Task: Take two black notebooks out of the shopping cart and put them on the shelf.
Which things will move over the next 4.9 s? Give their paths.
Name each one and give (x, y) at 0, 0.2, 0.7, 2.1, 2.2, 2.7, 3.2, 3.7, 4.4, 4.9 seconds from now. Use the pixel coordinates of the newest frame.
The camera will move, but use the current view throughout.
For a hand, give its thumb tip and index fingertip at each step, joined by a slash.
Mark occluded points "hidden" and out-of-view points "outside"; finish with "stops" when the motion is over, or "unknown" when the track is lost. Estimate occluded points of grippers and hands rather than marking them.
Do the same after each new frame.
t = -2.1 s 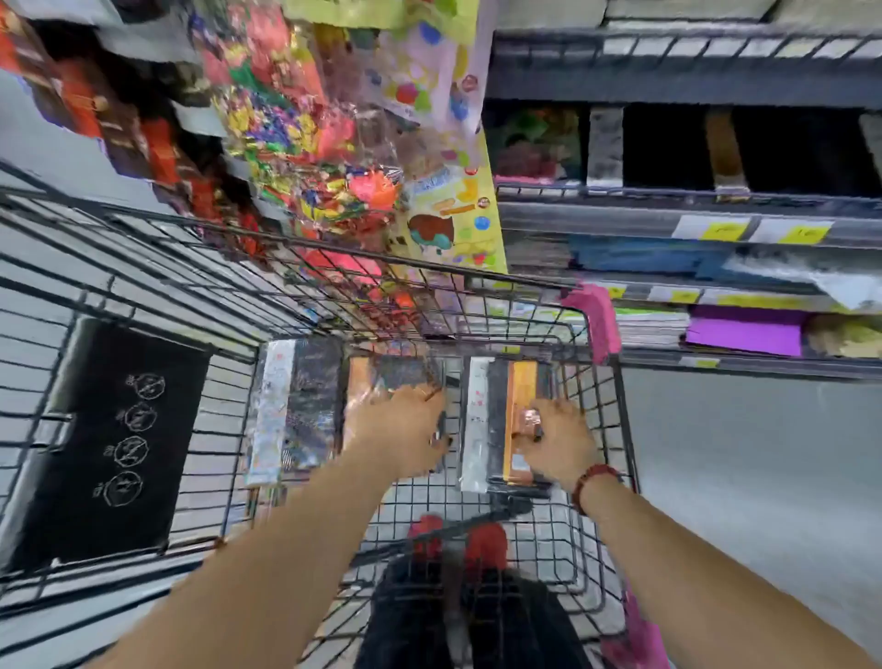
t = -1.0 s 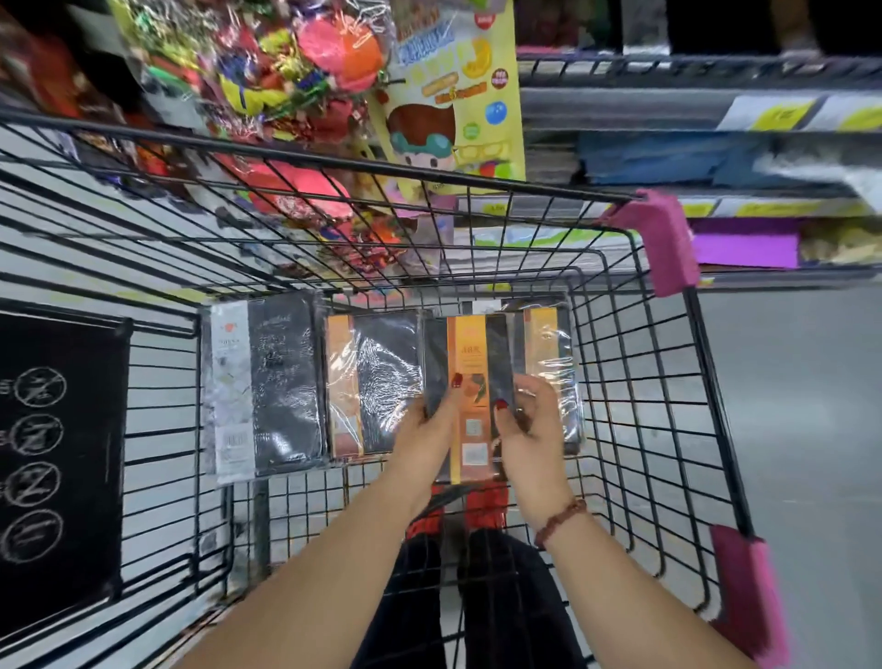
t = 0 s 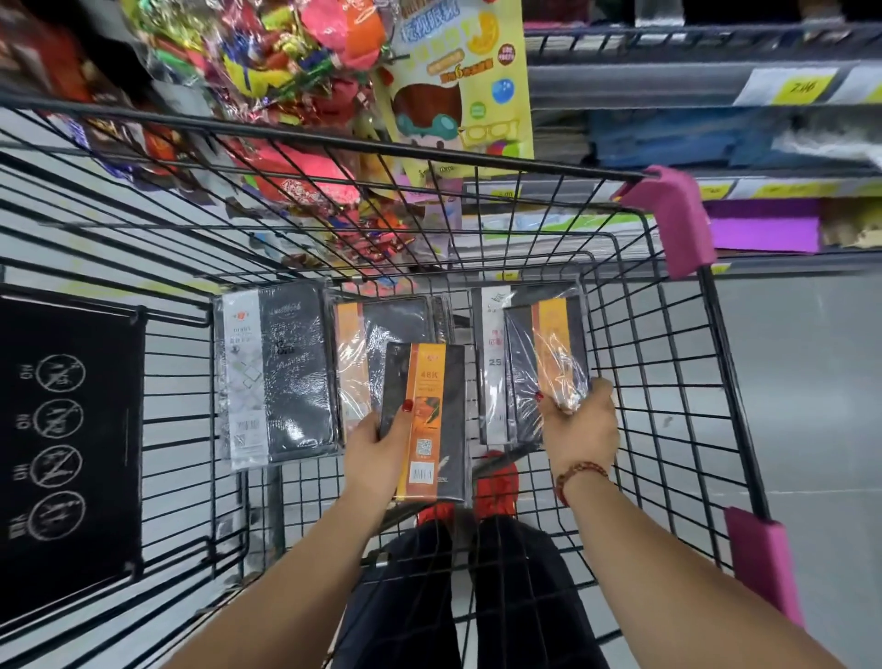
small black notebook with orange center band: (425, 421) (415, 426) (424, 412) outside outside outside outside outside outside outside
small black notebook with orange center band: (547, 366) (554, 367) (617, 372) outside outside outside outside outside outside outside
left hand: (410, 405)/(413, 429) (403, 407)/(401, 434) (399, 388)/(399, 412) outside outside outside outside outside outside outside
right hand: (544, 395)/(586, 386) (570, 392)/(592, 393) (648, 402)/(668, 397) outside outside outside outside outside outside outside

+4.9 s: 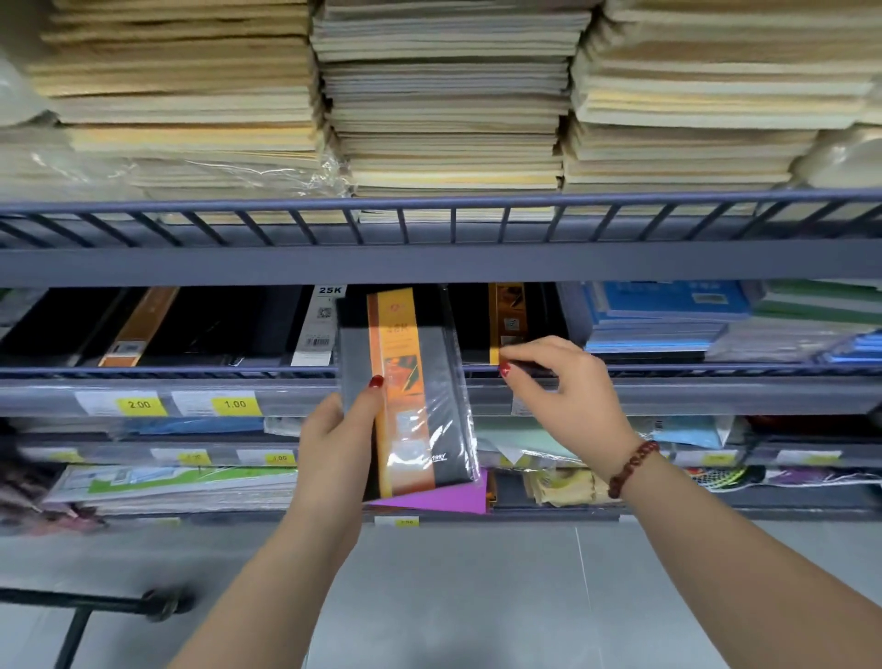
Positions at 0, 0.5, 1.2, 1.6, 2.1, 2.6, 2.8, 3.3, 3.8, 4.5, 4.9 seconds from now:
small black notebook with orange center band: (405, 392) (491, 343) (498, 321) stops
left hand: (384, 382)/(394, 406) (492, 385)/(434, 334) (468, 362)/(456, 320) (467, 366)/(460, 322) (267, 490)/(250, 407) unknown
right hand: (506, 369)/(497, 350) (512, 376)/(543, 327) (506, 354)/(516, 312) (510, 374)/(518, 321) (371, 481)/(379, 359) unknown

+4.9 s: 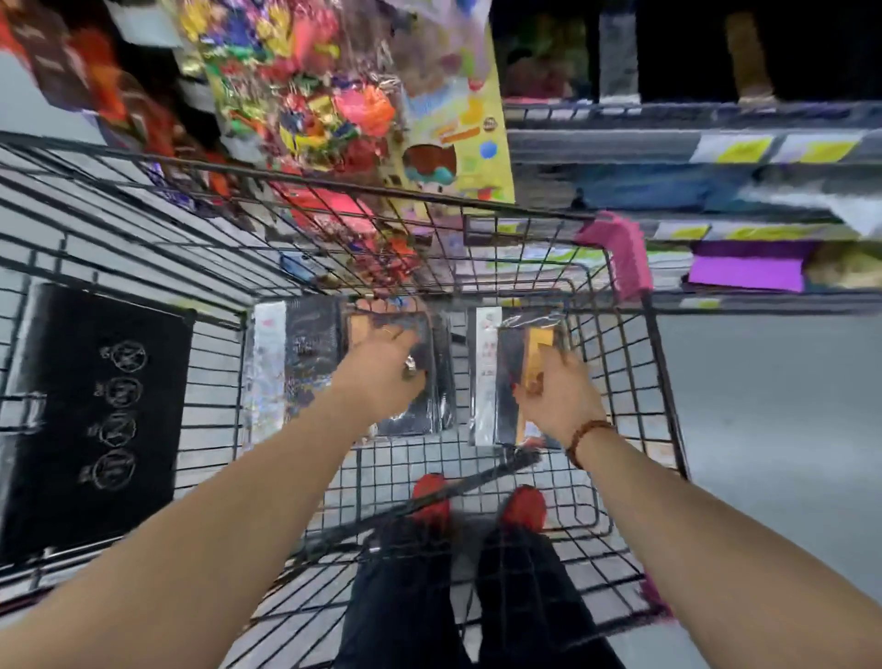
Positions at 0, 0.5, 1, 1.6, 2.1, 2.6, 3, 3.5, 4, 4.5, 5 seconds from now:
small black notebook with orange center band: (531, 383) (525, 382) (499, 371) (401, 370) (389, 381) (389, 385) (375, 391) (431, 387) (845, 529) outside outside
large black notebook with white 25K band: (493, 370) (493, 370) (493, 370) (517, 374) (512, 377) (510, 375) (525, 382) (691, 440) outside outside outside
left hand: (420, 368)/(417, 337) (438, 388)/(434, 359) (443, 380)/(438, 364) (385, 355)/(384, 371) (375, 367)/(369, 389) (375, 376)/(377, 377) (360, 376)/(362, 379) (421, 349)/(425, 346) (836, 495)/(841, 500) outside outside
right hand: (514, 388)/(536, 359) (497, 401)/(565, 374) (514, 368)/(530, 350) (519, 381)/(551, 367) (487, 407)/(556, 397) (533, 396)/(552, 369) (563, 392)/(568, 361) (810, 507)/(825, 446) outside outside outside

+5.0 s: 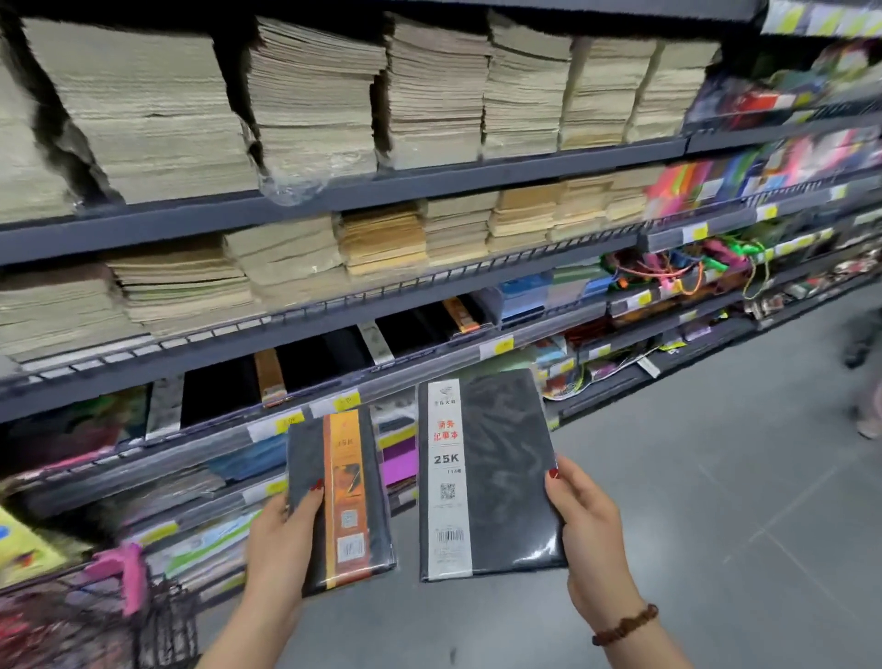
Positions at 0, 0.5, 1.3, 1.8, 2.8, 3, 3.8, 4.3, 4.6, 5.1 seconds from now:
small black notebook with orange center band: (340, 497) (374, 405) (374, 404) (369, 407) (377, 396) (388, 384) (471, 317) (469, 310) (470, 312) (478, 307)
large black notebook with white 25K band: (489, 475) (468, 379) (424, 358) (412, 345) (411, 330) stops
left hand: (323, 484)/(331, 486) (352, 408)/(357, 411) (352, 411)/(352, 417) (347, 414)/(350, 417) (357, 400)/(362, 398) (368, 385)/(372, 382) (474, 345)/(452, 323) (474, 322)/(444, 299) (464, 334)/(441, 308) (454, 342)/(440, 325)
right hand: (546, 477)/(535, 449) (507, 373)/(499, 360) (451, 351)/(445, 345) (431, 382)/(425, 354) (412, 359)/(402, 343) (409, 368)/(400, 352) (478, 336)/(474, 312) (476, 320)/(473, 298) (477, 327)/(472, 302) (484, 329)/(474, 311)

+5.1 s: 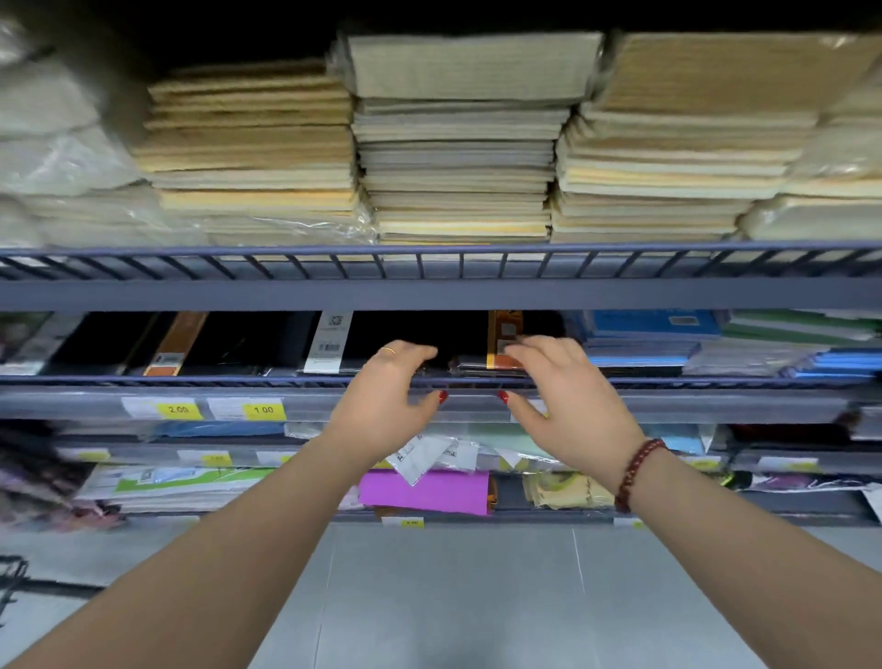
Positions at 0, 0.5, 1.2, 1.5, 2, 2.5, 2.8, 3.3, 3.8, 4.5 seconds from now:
left hand: (440, 389)/(435, 345) outside unknown
right hand: (504, 388)/(505, 341) (31, 522)/(39, 425) unknown

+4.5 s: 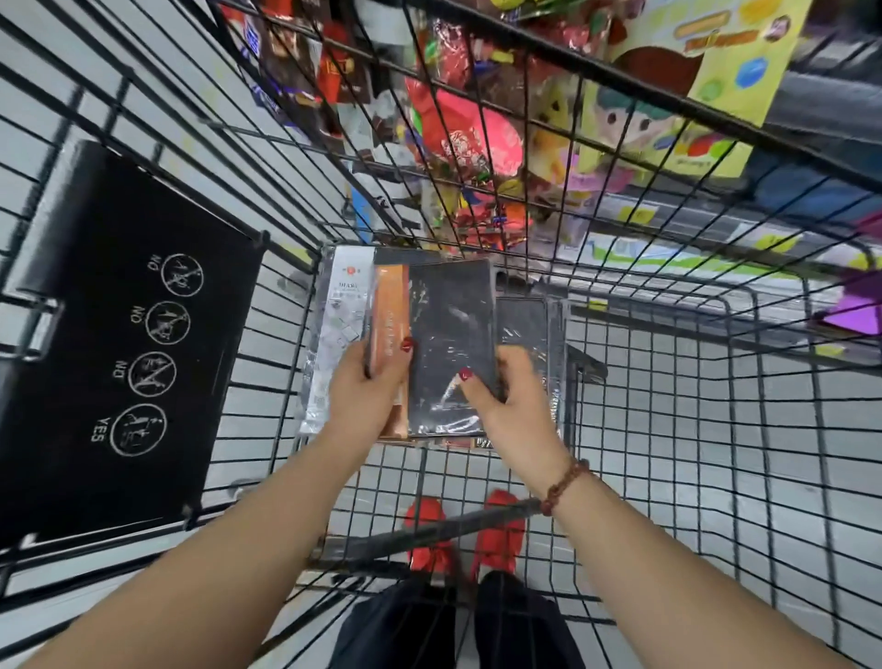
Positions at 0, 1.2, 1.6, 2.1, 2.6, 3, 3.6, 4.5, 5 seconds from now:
black feather notebook with orange side band: (433, 349) (394, 372) (453, 389) hidden hidden outside outside outside outside
black feather notebook with orange side band: (526, 331) (539, 390) (862, 409) hidden hidden hidden outside outside outside
left hand: (404, 346)/(395, 339) (371, 356)/(352, 364) (410, 370)/(383, 386) unknown
right hand: (465, 370)/(471, 358) (595, 411)/(587, 413) outside unknown

